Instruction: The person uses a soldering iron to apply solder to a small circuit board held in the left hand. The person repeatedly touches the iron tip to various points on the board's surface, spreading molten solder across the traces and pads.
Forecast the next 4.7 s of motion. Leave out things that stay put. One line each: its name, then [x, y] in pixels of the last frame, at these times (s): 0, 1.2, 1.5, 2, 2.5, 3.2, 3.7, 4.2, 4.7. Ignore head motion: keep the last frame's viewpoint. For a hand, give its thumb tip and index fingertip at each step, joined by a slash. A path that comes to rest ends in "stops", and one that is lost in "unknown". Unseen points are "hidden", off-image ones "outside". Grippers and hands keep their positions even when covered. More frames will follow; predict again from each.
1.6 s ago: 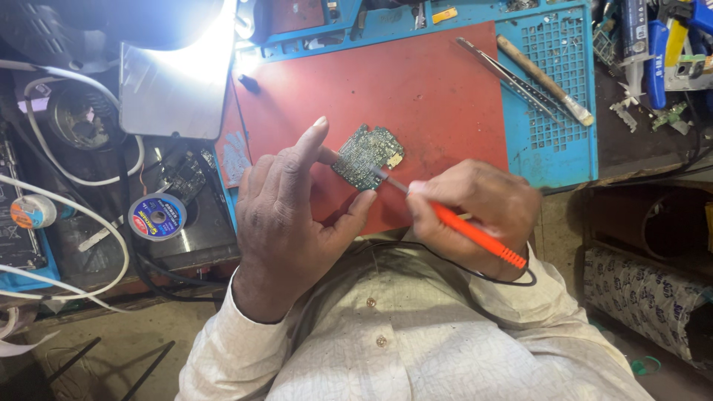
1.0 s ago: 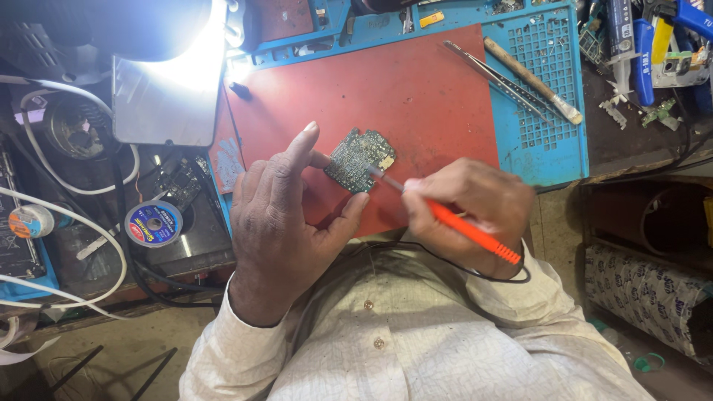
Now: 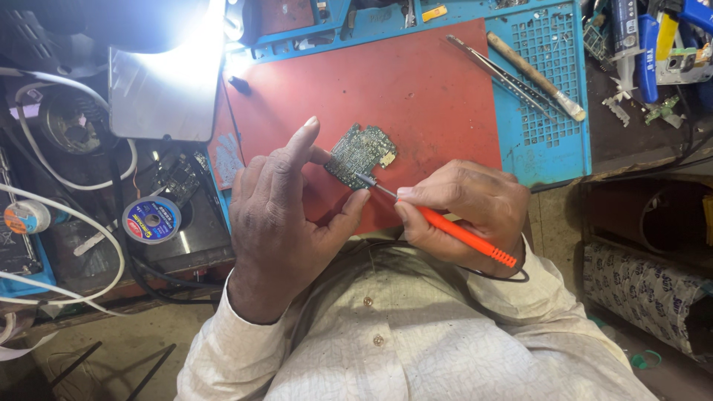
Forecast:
orange soldering iron: [443, 224] [463, 218] [458, 222] [462, 214] [458, 218] [458, 222] [475, 205] [482, 205] [484, 198]
right hand: [406, 198]/[414, 191] [418, 192]/[425, 185] [419, 190]/[429, 187] [419, 188]/[427, 183] [416, 193]/[423, 186] [420, 194]/[427, 187] [430, 184]/[443, 171] [439, 182]/[449, 173] [442, 180]/[451, 171]

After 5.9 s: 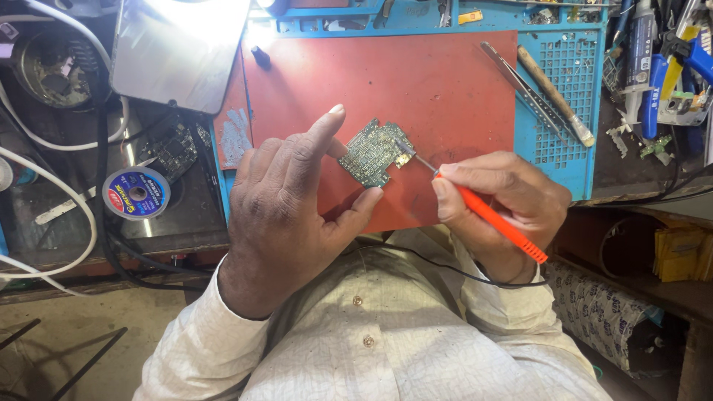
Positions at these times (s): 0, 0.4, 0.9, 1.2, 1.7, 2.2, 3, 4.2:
orange soldering iron: [478, 206] [471, 215] [458, 215] [451, 207] [433, 206] [463, 226] [641, 114] [435, 220]
left hand: [375, 190]/[336, 106] [371, 190]/[332, 108] [359, 192]/[322, 111] [347, 191]/[307, 111] [337, 191]/[292, 119] [334, 189]/[288, 116] [337, 193]/[294, 111] [110, 225]/[94, 209]
right hand: [436, 187]/[446, 175] [427, 188]/[437, 175] [416, 188]/[426, 173] [406, 188]/[420, 173] [389, 192]/[408, 175] [423, 224]/[434, 194] [596, 97]/[638, 86] [395, 231]/[418, 216]

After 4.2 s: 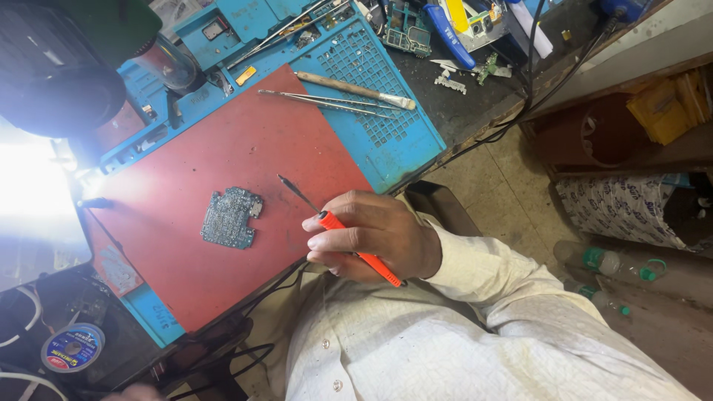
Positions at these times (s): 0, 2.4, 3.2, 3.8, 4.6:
orange soldering iron: [343, 233] [428, 136] [352, 222] [357, 223] [391, 203]
small dark green circuit board: [232, 217] [232, 217] [240, 215] [235, 219] [213, 229]
right hand: [320, 259]/[317, 241] [416, 126]/[406, 112] [312, 222]/[303, 210] [332, 212]/[328, 200] [354, 191]/[359, 178]

